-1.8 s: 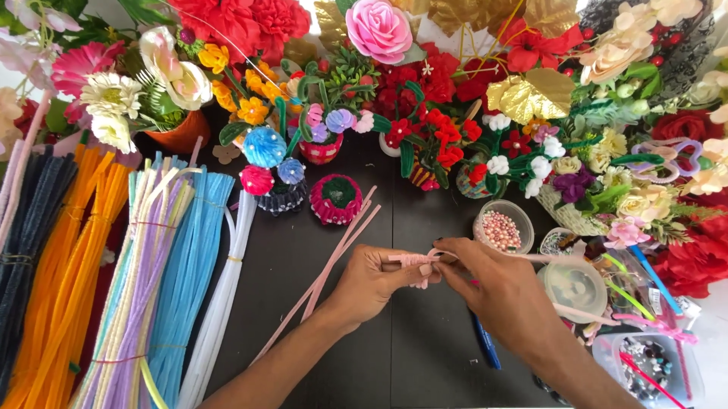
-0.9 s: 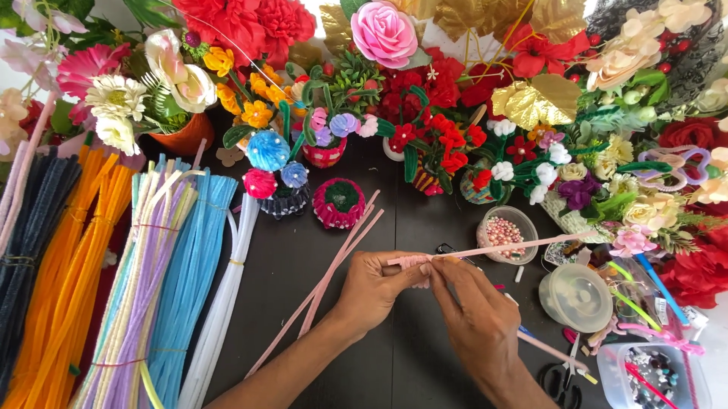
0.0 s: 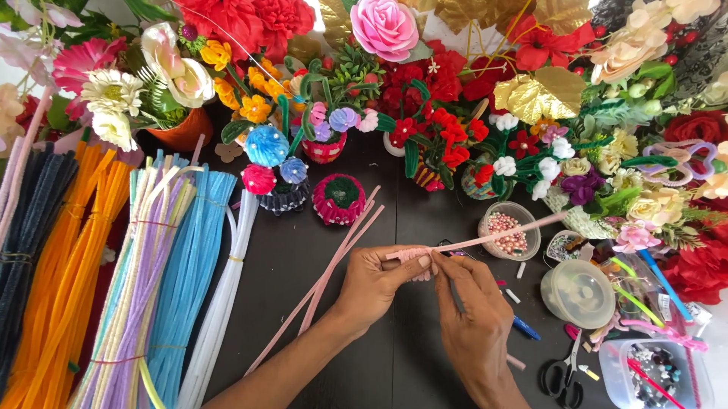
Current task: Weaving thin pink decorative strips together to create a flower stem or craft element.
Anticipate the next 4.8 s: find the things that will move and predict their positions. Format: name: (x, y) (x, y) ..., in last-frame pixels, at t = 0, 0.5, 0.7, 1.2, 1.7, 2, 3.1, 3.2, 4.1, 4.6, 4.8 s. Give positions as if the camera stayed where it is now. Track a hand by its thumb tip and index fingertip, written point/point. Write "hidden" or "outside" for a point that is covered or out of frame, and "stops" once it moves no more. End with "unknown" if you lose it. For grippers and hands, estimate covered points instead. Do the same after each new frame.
pink woven pipe cleaner piece: (423, 254) (423, 255) (423, 255) (425, 254) (425, 257) (424, 256) (425, 258) (425, 258) (433, 274) stops
left hand: (429, 259)/(436, 251) (429, 260)/(436, 251) (430, 262)/(436, 247) (429, 261)/(438, 251) (429, 261)/(438, 255) (428, 260)/(437, 256) (431, 263)/(438, 255) (430, 262)/(437, 255) (441, 285)/(449, 276) stops
right hand: (438, 269)/(437, 252) (437, 272)/(436, 253) (436, 273)/(433, 253) (438, 273)/(435, 253) (437, 275)/(436, 264) (436, 282)/(434, 265) (434, 282)/(440, 286) (434, 283)/(440, 283) (446, 277)/(443, 270) stops

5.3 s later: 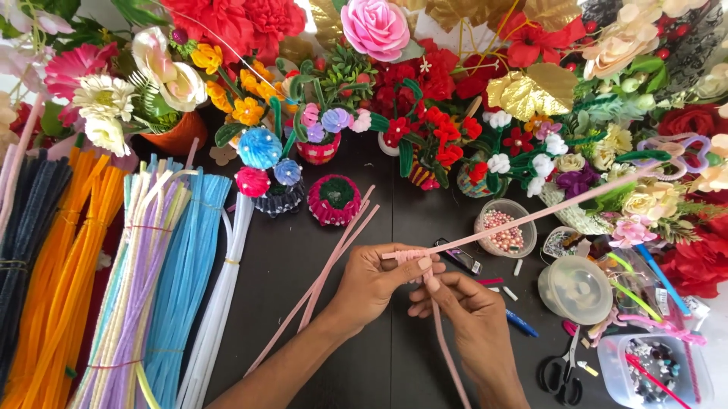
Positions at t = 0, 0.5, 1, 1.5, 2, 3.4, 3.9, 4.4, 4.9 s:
pink woven pipe cleaner piece: (425, 256) (422, 253) (424, 257) (422, 258) (421, 258) (424, 262) (424, 266) (425, 275) (424, 294)
left hand: (427, 260)/(436, 257) (427, 259)/(436, 255) (430, 264)/(432, 258) (428, 261)/(430, 256) (427, 260)/(432, 256) (428, 262)/(437, 262) (429, 260)/(437, 263) (432, 269)/(440, 279) (432, 288)/(435, 304)
right hand: (431, 277)/(417, 287) (423, 276)/(418, 277) (434, 277)/(428, 280) (430, 279)/(426, 277) (431, 281)/(427, 276) (435, 275)/(433, 260) (436, 277)/(433, 265) (439, 283)/(433, 270) (446, 293)/(436, 301)

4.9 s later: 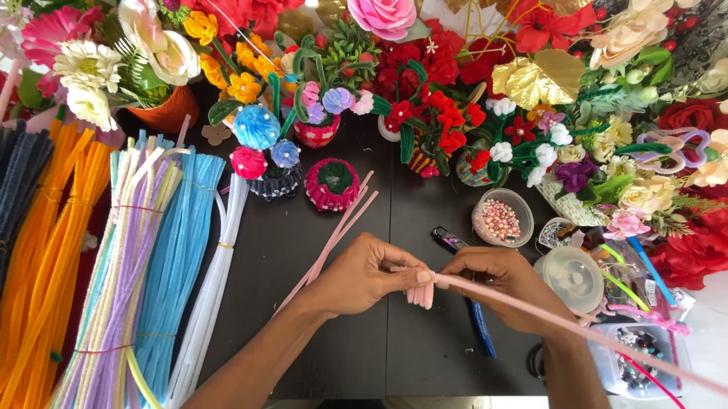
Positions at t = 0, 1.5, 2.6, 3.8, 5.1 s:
pink woven pipe cleaner piece: (424, 283) (416, 263) (422, 261) (421, 253) (421, 250)
left hand: (433, 277)/(435, 293) (420, 256)/(428, 270) (424, 257)/(431, 256) (429, 250)/(433, 254) (432, 255)/(432, 257)
right hand: (447, 282)/(435, 290) (432, 286)/(433, 277) (434, 268)/(431, 265) (432, 273)/(423, 270) (428, 271)/(419, 277)

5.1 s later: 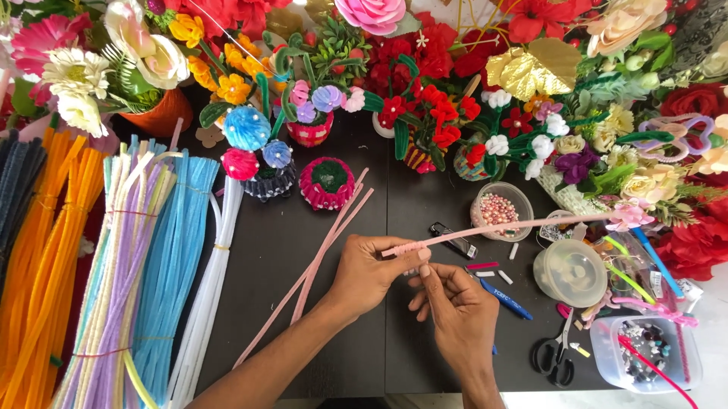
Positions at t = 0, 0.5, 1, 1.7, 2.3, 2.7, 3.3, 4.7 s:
pink woven pipe cleaner piece: (417, 248) (416, 245) (416, 248) (419, 251) (418, 249) (416, 251) (416, 253) (425, 263)
left hand: (428, 252)/(429, 254) (424, 249)/(425, 258) (425, 249)/(428, 258) (427, 257)/(429, 251) (425, 253)/(429, 261) (426, 254)/(429, 258) (429, 257)/(428, 274) (435, 271)/(441, 268)
right hand: (424, 268)/(416, 274) (430, 273)/(424, 272) (429, 275)/(427, 277) (428, 273)/(423, 280) (428, 281)/(427, 281) (427, 284)/(428, 280) (434, 282)/(443, 280) (440, 283)/(441, 260)

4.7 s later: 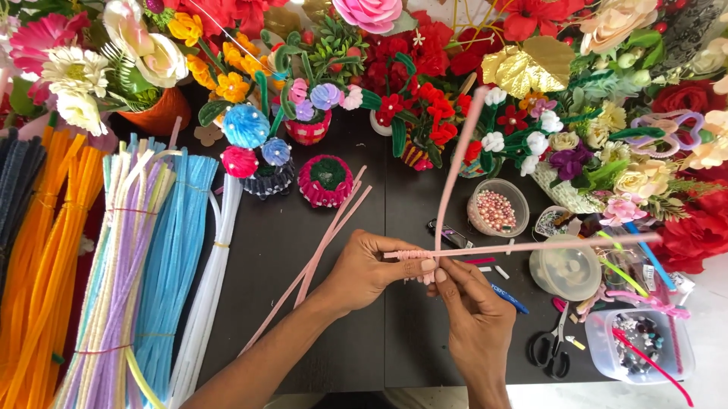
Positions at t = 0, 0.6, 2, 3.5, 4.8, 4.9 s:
left hand: (433, 265)/(439, 263) (431, 259)/(435, 251) (427, 250)/(432, 252) stops
right hand: (438, 277)/(439, 254) (435, 273)/(432, 254) (429, 272)/(430, 259) (435, 267)/(426, 265) (424, 271)/(420, 269) (424, 272)/(420, 267)

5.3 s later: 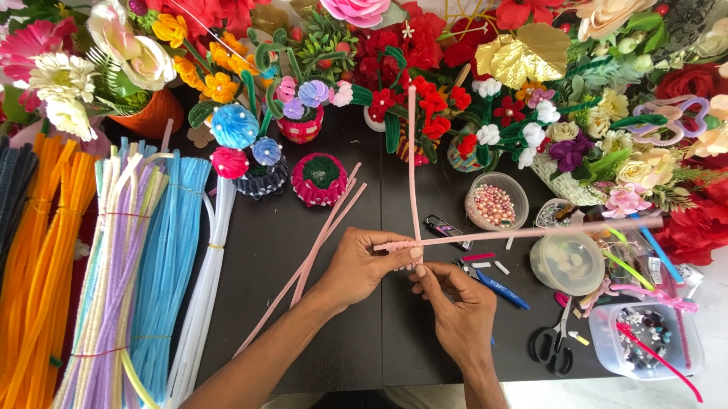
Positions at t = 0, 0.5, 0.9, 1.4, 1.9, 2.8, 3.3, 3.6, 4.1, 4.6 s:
pink woven pipe cleaner piece: (413, 247) (411, 249) (409, 253) (408, 256) (404, 249) (409, 245) (414, 258) (414, 261) (412, 275) (409, 292)
left hand: (421, 252)/(424, 250) (420, 253)/(422, 262) (420, 256)/(417, 273) (417, 260)/(420, 268) (414, 253)/(419, 256) (413, 243)/(421, 249) (423, 260)/(428, 266) (424, 266)/(430, 268) (424, 285)/(426, 278) (421, 306)/(425, 300)
right hand: (420, 271)/(416, 268) (433, 267)/(431, 255) (448, 225)/(412, 216) (439, 235)/(443, 244) (423, 250)/(433, 255) (420, 259)/(418, 257) (428, 268)/(424, 263) (429, 269)/(423, 264) (421, 269)/(421, 260) (428, 273)/(426, 269)

